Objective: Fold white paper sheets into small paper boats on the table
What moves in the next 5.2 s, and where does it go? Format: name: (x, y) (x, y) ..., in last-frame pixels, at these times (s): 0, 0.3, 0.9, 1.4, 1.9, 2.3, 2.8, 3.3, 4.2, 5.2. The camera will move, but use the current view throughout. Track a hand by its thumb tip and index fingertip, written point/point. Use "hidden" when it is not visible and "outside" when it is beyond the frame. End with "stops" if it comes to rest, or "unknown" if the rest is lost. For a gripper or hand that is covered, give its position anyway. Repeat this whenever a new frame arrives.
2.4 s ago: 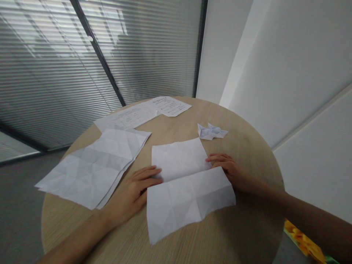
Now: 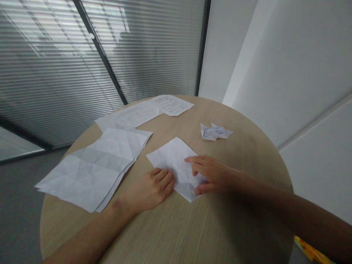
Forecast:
white paper sheet for folding: (179, 165) (180, 166) (180, 159) (178, 161) (178, 161) (179, 159) (178, 158) (175, 157) (176, 161) (179, 163)
left hand: (172, 186)/(176, 183) (162, 177)/(169, 179) (164, 167)/(160, 151) (170, 175)/(175, 162) (169, 175)/(170, 161) (168, 174)/(162, 150) (164, 176)/(173, 174) (173, 178)/(175, 178) (175, 198)/(189, 183) (169, 176)/(176, 171)
right hand: (192, 199)/(192, 176) (213, 210)/(188, 169) (197, 161)/(194, 147) (180, 169)/(173, 151) (193, 166)/(185, 153) (191, 171)/(187, 143) (195, 170)/(185, 153) (195, 180)/(190, 177) (193, 165)/(192, 166) (186, 175)/(190, 168)

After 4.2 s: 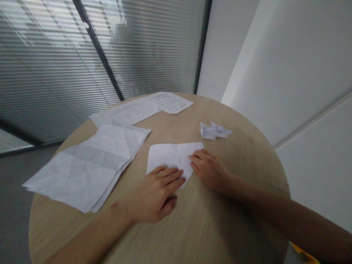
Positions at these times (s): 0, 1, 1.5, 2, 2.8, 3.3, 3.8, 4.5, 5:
left hand: (174, 198)/(188, 182) (168, 175)/(175, 170) (184, 187)/(182, 168) (185, 187)/(181, 167) (185, 189)/(179, 163) (173, 188)/(165, 164) (171, 181)/(161, 165) (168, 169)/(170, 168) (167, 168)/(169, 164)
right hand: (192, 164)/(191, 165) (185, 175)/(189, 167) (183, 170)/(183, 146) (186, 160)/(183, 144) (191, 173)/(177, 165) (205, 171)/(191, 164) (199, 160)/(199, 161) (191, 165)/(185, 146) (193, 163)/(187, 145)

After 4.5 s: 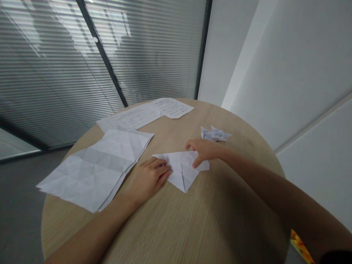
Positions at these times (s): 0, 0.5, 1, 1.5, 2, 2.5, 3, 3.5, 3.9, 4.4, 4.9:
white paper sheet for folding: (181, 167) (181, 166) (179, 159) (184, 171) (185, 166) (185, 166) (185, 166) (186, 163) (178, 148) (183, 154) (181, 157)
left hand: (170, 172)/(172, 171) (170, 171)/(171, 167) (166, 164)/(163, 142) (168, 181)/(168, 184) (166, 173)/(168, 167) (167, 178)/(185, 173) (160, 185)/(179, 180) (183, 182)/(180, 169) (176, 152)/(177, 161) (183, 158)/(185, 150) (181, 162)/(183, 153)
right hand: (193, 168)/(187, 150) (195, 166)/(189, 148) (194, 150)/(193, 148) (204, 172)/(203, 176) (209, 167)/(202, 160) (202, 172)/(190, 168) (215, 180)/(201, 178) (210, 164)/(207, 167) (194, 154)/(190, 144) (184, 163)/(179, 153) (182, 165)/(183, 150)

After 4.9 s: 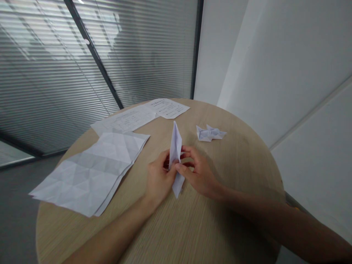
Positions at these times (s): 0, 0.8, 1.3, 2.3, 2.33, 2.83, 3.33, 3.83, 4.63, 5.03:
white paper sheet for folding: (177, 158) (181, 166) (182, 170) (183, 171) (183, 171) (184, 170) (184, 172) (185, 172) (182, 158) (184, 166)
left hand: (177, 162)/(179, 154) (163, 161)/(167, 161) (170, 174)/(174, 174) (169, 178)/(181, 169) (169, 178)/(182, 170) (178, 183)/(182, 177) (172, 168)/(176, 159) (173, 171)/(179, 166) (167, 164)/(173, 167) (180, 175)/(184, 169)
right hand: (177, 165)/(178, 150) (193, 158)/(188, 157) (194, 176)/(191, 170) (196, 184)/(192, 183) (197, 184)/(192, 183) (194, 184)/(191, 175) (195, 163)/(191, 160) (193, 166)/(190, 159) (197, 156)/(195, 160) (199, 171)/(192, 171)

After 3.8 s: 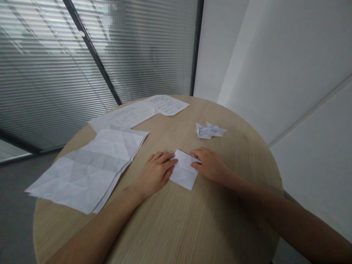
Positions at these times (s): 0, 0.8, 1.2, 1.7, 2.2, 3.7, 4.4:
white paper sheet for folding: (184, 169) (182, 155) (183, 163) (181, 165) (183, 164) (184, 170) (183, 159)
left hand: (172, 168)/(178, 163) (166, 162)/(172, 164) (179, 172)/(183, 167) (178, 168)/(177, 157) (176, 168)/(180, 165) (183, 182)/(175, 166) (170, 157)/(162, 161)
right hand: (193, 163)/(189, 156) (196, 153)/(194, 157) (198, 168)/(191, 169) (189, 164)/(176, 159) (192, 161)/(189, 151) (188, 177)/(183, 162) (184, 165)/(184, 161)

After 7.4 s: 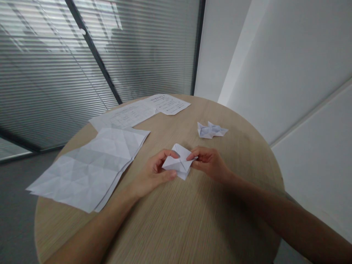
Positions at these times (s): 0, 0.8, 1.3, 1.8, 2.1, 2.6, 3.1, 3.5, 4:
white paper sheet for folding: (180, 162) (181, 158) (183, 163) (184, 165) (183, 169) (184, 168) (186, 162) (186, 161) (183, 161)
left hand: (179, 174)/(177, 160) (172, 162)/(177, 164) (183, 173)/(176, 174) (182, 174)/(181, 157) (184, 178)/(177, 177) (184, 178)/(179, 163) (177, 163)/(171, 167) (178, 162)/(177, 165) (187, 170)/(179, 163)
right hand: (188, 164)/(188, 162) (190, 160)/(187, 161) (192, 164)/(187, 163) (192, 163)/(188, 163) (193, 169)/(188, 172) (186, 174)/(182, 166) (185, 165)/(185, 164) (185, 164)/(186, 162) (181, 168)/(183, 158)

